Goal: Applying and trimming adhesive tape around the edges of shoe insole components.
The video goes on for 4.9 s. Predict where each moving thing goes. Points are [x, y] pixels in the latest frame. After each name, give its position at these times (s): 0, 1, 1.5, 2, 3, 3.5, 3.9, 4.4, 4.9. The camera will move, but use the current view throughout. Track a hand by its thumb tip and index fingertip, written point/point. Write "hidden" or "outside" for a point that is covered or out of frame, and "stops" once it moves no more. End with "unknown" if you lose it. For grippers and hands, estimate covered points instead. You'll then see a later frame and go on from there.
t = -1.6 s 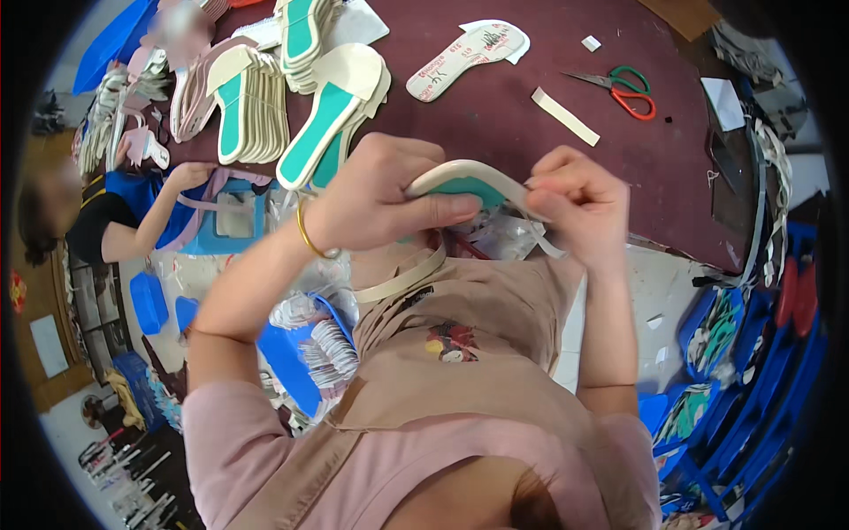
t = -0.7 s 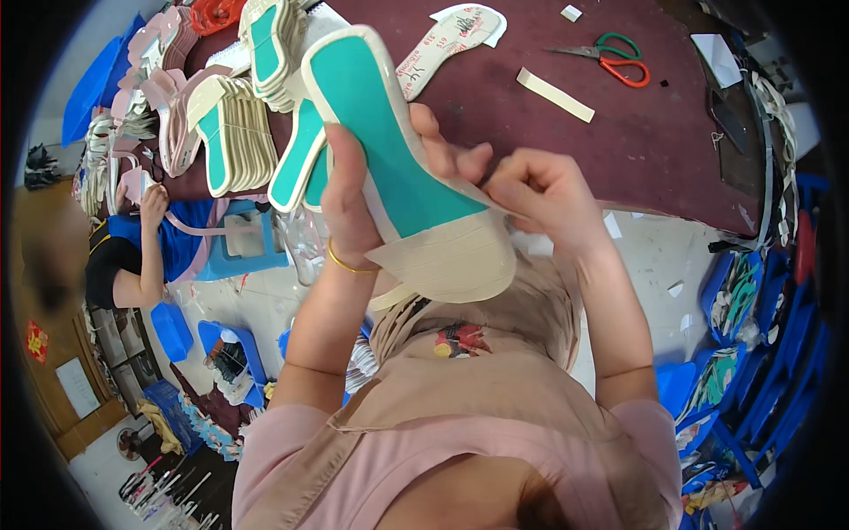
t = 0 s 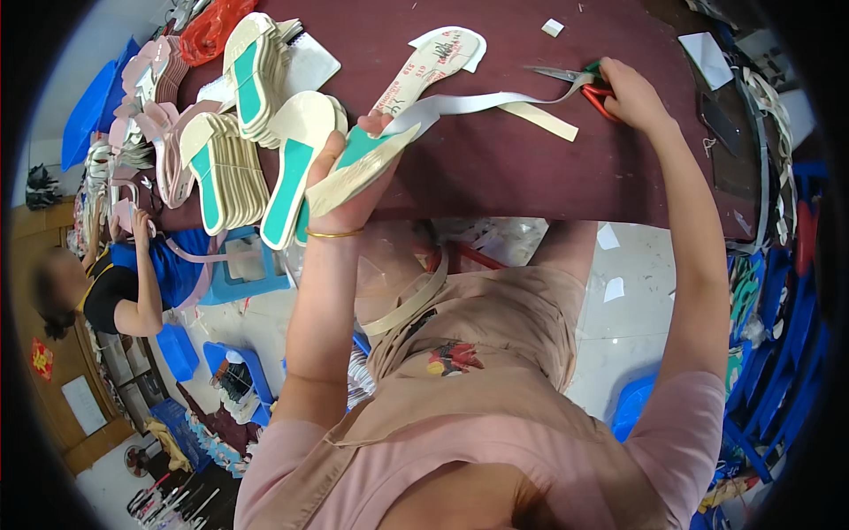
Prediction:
teal insole with cream toe cover: [361, 162] [396, 157] [406, 173] [437, 240] [285, 165] stops
teal insole with cream toe cover and printed back: [427, 64] [427, 64] [427, 64] [427, 64] [427, 64] [422, 58] [395, 181] [399, 199] [405, 196]
scissors with red and green handles: [584, 81] [639, 76] stops
cream edging tape strip: [497, 99] [520, 126] [522, 126] [522, 126] [511, 105] [547, 295] [481, 238] [471, 266] [477, 272]
left hand: [338, 126]/[355, 112] [358, 113]/[390, 91] [408, 129]/[424, 117] [362, 114]/[449, 127] [311, 202]/[277, 172] [434, 65]/[420, 52] [403, 173]/[405, 157] [404, 190]/[405, 179] [396, 160]/[408, 151]
right hand: [613, 92]/[606, 76] [521, 144]/[525, 114] [469, 186]/[485, 205] [461, 270]/[473, 283] [441, 202]/[430, 150] [606, 257]/[613, 244] [436, 162]/[431, 167] [443, 182]/[436, 186] [432, 202]/[437, 220]

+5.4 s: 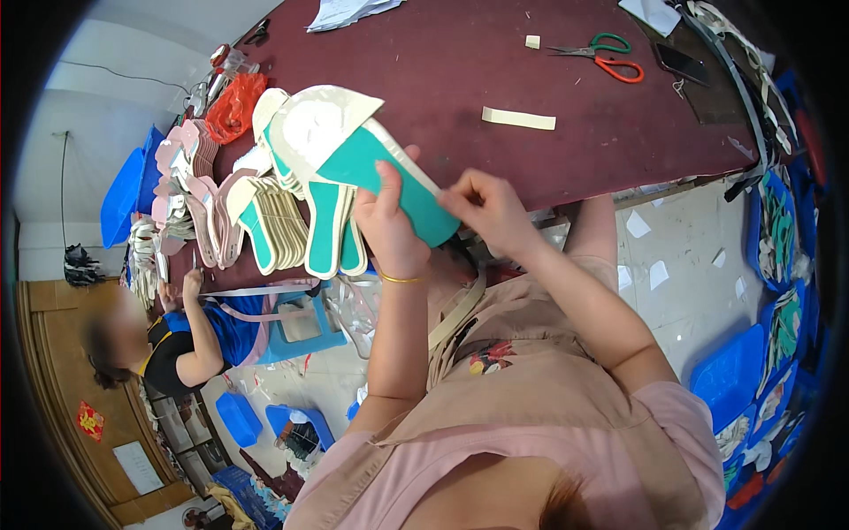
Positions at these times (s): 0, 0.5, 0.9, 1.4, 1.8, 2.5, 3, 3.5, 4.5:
teal insole with cream toe cover and printed back: [365, 159] [461, 209] [423, 232] [419, 232] [407, 206] [397, 214] [398, 214] [399, 197] [452, 248]
scissors with red and green handles: [594, 54] [594, 54] [594, 54] [594, 54] [594, 54] [595, 71] [501, 228] [568, 60] [568, 60]
cream edging tape strip: [435, 191] [513, 169] [458, 197] [432, 214] [504, 218] [431, 177] [448, 169] hidden hidden
left hand: [383, 159]/[394, 149] [476, 201]/[449, 167] [430, 218]/[429, 218] [377, 166]/[404, 171] [337, 188]/[421, 174] [367, 184]/[398, 166] [382, 173]/[407, 156] [372, 167]/[376, 153] [414, 168]/[450, 177]
right hand: [440, 198]/[453, 210] [493, 198]/[491, 177] [472, 195]/[478, 195] [432, 223]/[452, 220] [463, 198]/[473, 212] [614, 76]/[606, 61] [497, 254]/[481, 220] [479, 213]/[480, 187] [479, 279]/[506, 280]

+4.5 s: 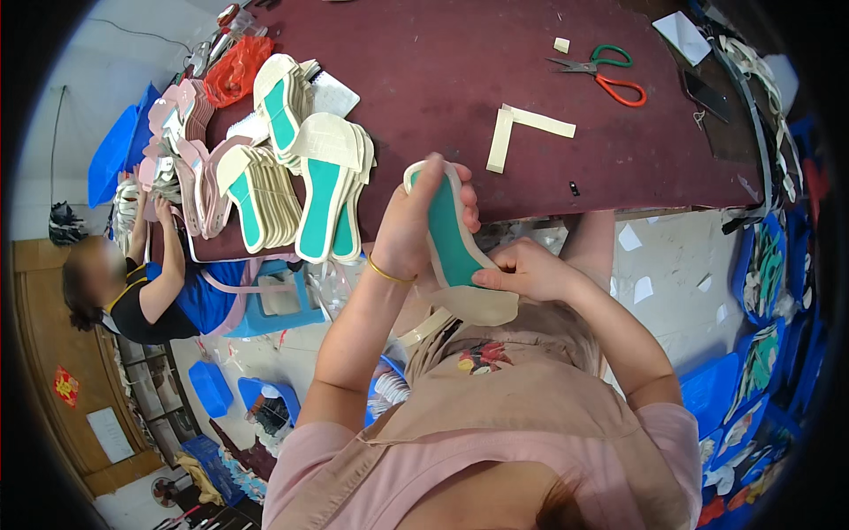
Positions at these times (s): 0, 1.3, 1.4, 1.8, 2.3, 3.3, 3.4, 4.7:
teal insole with cream toe cover and printed back: [455, 245] [337, 173] [336, 168] [324, 192] stops
long folded cream strip: [427, 327] [426, 325] [424, 327] [447, 291] [690, 190] [722, 68] [728, 90] [721, 107]
left hand: [430, 158]/[466, 173] [313, 180]/[307, 179] [343, 206]/[341, 197] [402, 330]/[396, 320] [626, 219]/[620, 224] outside outside [689, 51]/[682, 57]
right hand: [477, 280]/[503, 284] [442, 309]/[436, 296] [446, 324]/[433, 311] [496, 270]/[494, 261] [743, 184]/[747, 179] [764, 238]/[764, 236] [771, 275]/[770, 277] [735, 80]/[732, 71]

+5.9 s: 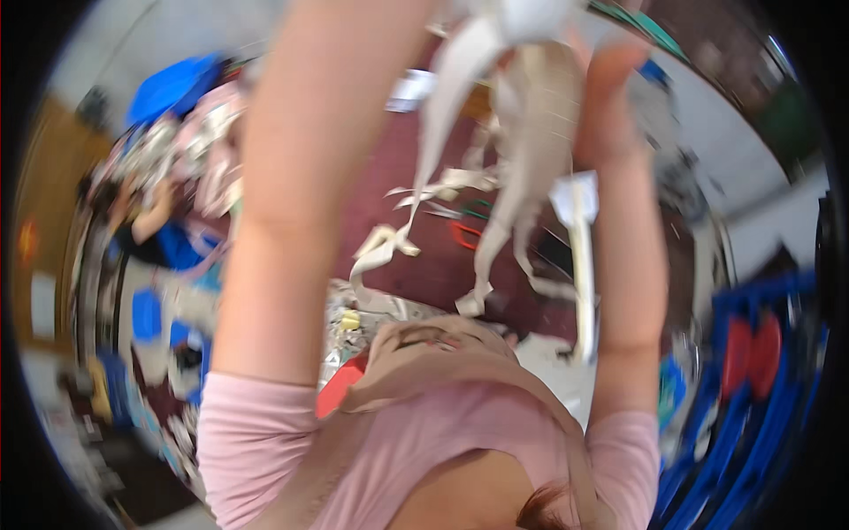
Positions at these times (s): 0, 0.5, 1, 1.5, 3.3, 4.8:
tangled bunch of cream strips: [517, 93] [198, 232] [189, 294] [337, 212] [371, 241] [460, 245]
right hand: [648, 82]/[604, 56] [420, 293]/[403, 294] [467, 325]/[462, 313] [498, 247]/[500, 229] [426, 267]/[438, 257] [573, 86]/[571, 78]

